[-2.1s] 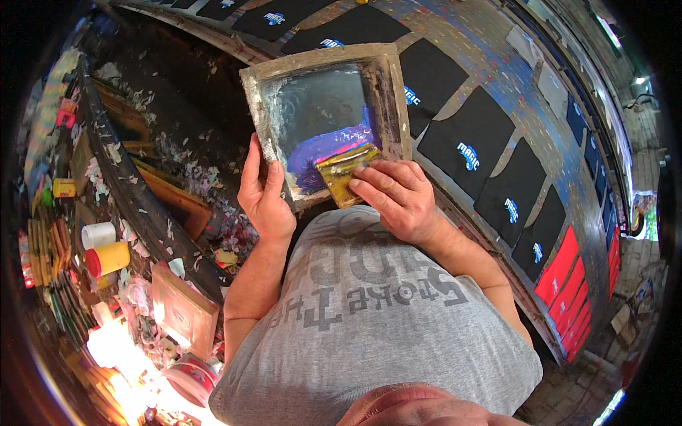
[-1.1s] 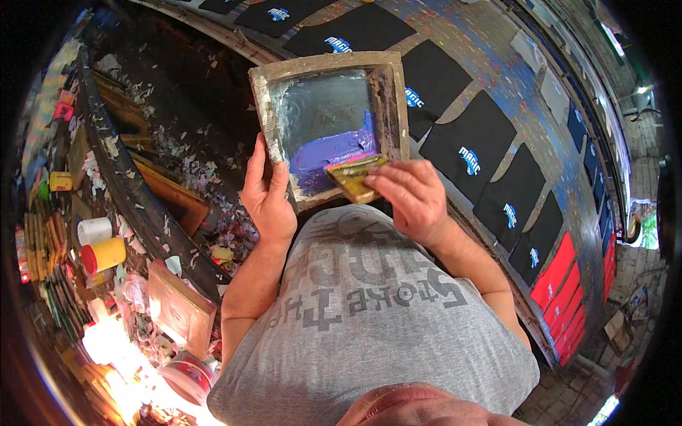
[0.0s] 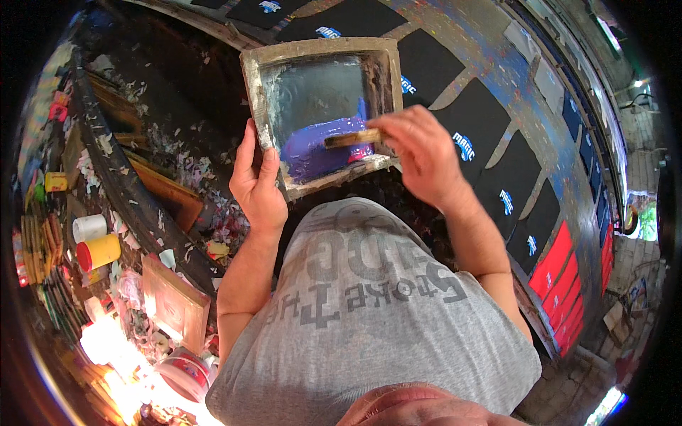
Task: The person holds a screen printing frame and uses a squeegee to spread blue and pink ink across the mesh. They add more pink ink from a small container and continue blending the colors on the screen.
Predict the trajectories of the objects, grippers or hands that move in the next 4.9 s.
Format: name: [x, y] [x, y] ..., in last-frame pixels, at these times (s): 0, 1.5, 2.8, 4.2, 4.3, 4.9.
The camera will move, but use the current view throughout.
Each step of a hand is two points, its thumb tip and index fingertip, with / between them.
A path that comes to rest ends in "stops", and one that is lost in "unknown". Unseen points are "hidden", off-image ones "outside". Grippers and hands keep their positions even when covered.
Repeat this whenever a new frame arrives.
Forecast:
wooden screen printing frame: [323, 113] [318, 114] [151, 145] [70, 104] [67, 107] [65, 145]
yellow wooden squeegee: [353, 138] [349, 153] [173, 166] [84, 91] [82, 95] [69, 115]
left hand: [270, 148]/[252, 121] [259, 153]/[243, 127] [144, 201]/[128, 198] [75, 127]/[69, 138] [73, 129]/[67, 140] [78, 144]/[76, 164]
right hand: [387, 144]/[372, 126] [369, 182]/[359, 158] [211, 188]/[187, 176] [96, 85]/[86, 92] [95, 87]/[84, 93] [76, 103]/[70, 109]

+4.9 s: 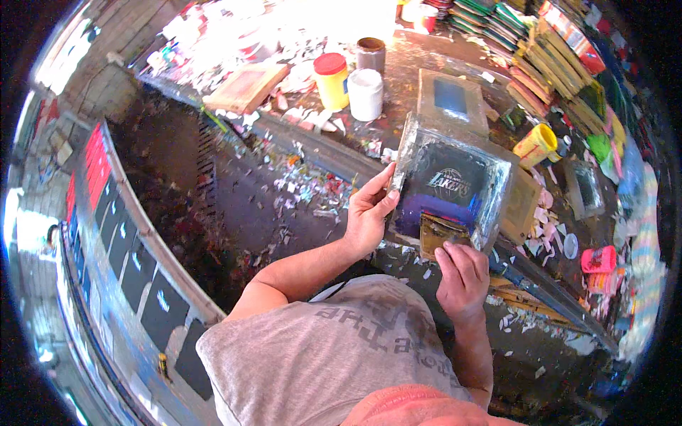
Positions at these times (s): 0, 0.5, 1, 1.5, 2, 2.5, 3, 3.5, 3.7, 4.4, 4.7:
wooden screen printing frame: [451, 187] [454, 188] [508, 228] [543, 300] [562, 362] [573, 385] [582, 387] [574, 404] [567, 415] [560, 423] [561, 423]
yellow wooden squeegee: [443, 237] [452, 254] [490, 271] [506, 326] [540, 380] [567, 387] [576, 388] [569, 411] [566, 418] [568, 420] [573, 416]
left hand: [395, 193]/[391, 164] [392, 192]/[390, 160] [461, 205]/[470, 176] [522, 264]/[534, 244] [567, 332]/[577, 320] [584, 361]/[591, 354] [592, 367]/[597, 362] [589, 386]/[593, 382] [583, 398]/[586, 396] [576, 409]/[574, 413] [577, 408]/[573, 413]
right hand: [439, 262]/[437, 249] [445, 282]/[446, 259] [469, 294]/[482, 276] [482, 338]/[501, 328] [524, 388]/[541, 383] [558, 389]/[568, 387] [568, 392]/[577, 390] [563, 413]/[569, 413] [562, 418]/[567, 418] [569, 416]/[569, 420] [575, 412]/[575, 416]

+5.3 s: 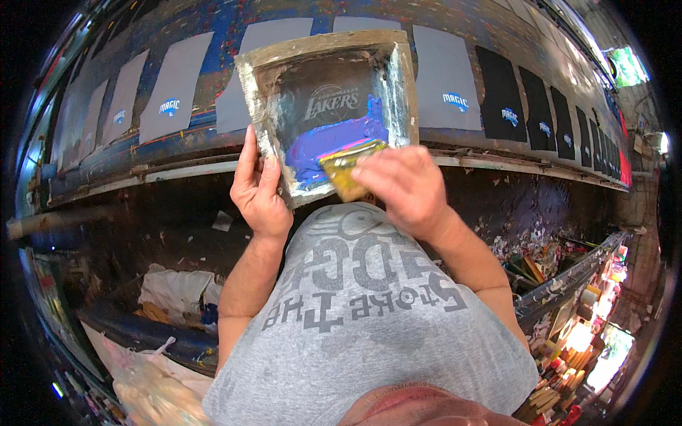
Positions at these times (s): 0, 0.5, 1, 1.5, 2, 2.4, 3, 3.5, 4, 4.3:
wooden screen printing frame: [329, 113] [333, 115] [332, 121] [327, 127] [324, 132] [324, 135] [323, 142] [318, 144] stops
yellow wooden squeegee: [353, 170] [341, 174] [347, 191] [364, 188] [360, 216] [357, 204] [348, 218] [347, 220] [349, 222] [355, 207]
left hand: [272, 156]/[251, 126] [282, 158]/[256, 129] [275, 167]/[253, 138] [267, 174]/[245, 145] [261, 183]/[239, 152] [260, 184]/[239, 153] [259, 190]/[237, 157] [253, 194]/[231, 163] [248, 200]/[230, 169] [249, 207]/[229, 177]
right hand: [374, 186]/[356, 170] [370, 180]/[348, 164] [373, 209]/[353, 192] [378, 211]/[365, 191] [377, 238]/[359, 226] [375, 230]/[358, 213] [365, 238]/[345, 225] [364, 240]/[346, 230] [366, 252]/[353, 241] [413, 246]/[422, 234]

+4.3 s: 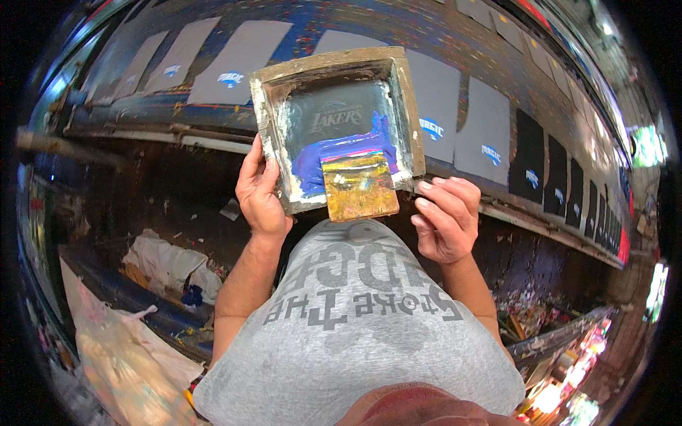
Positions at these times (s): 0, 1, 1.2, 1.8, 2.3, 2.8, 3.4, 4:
wooden screen printing frame: [338, 128] [314, 132] [310, 139] [295, 128] [301, 110] [325, 71] [281, 17] outside
yellow wooden squeegee: [359, 186] [351, 173] [347, 180] [322, 181] [335, 162] [358, 109] [303, 46] [298, 6]
left hand: [270, 159]/[262, 133] [265, 177]/[248, 156] [259, 181]/[245, 160] [242, 182]/[225, 166] [258, 168]/[235, 152] [293, 112]/[269, 104] [249, 10]/[238, 9] outside
right hand: [403, 216]/[412, 201] [373, 196]/[356, 178] [371, 209]/[357, 190] [483, 205]/[468, 204] [529, 168]/[526, 158] [435, 127]/[424, 119] [317, 82]/[312, 78] [332, 23]/[324, 28]

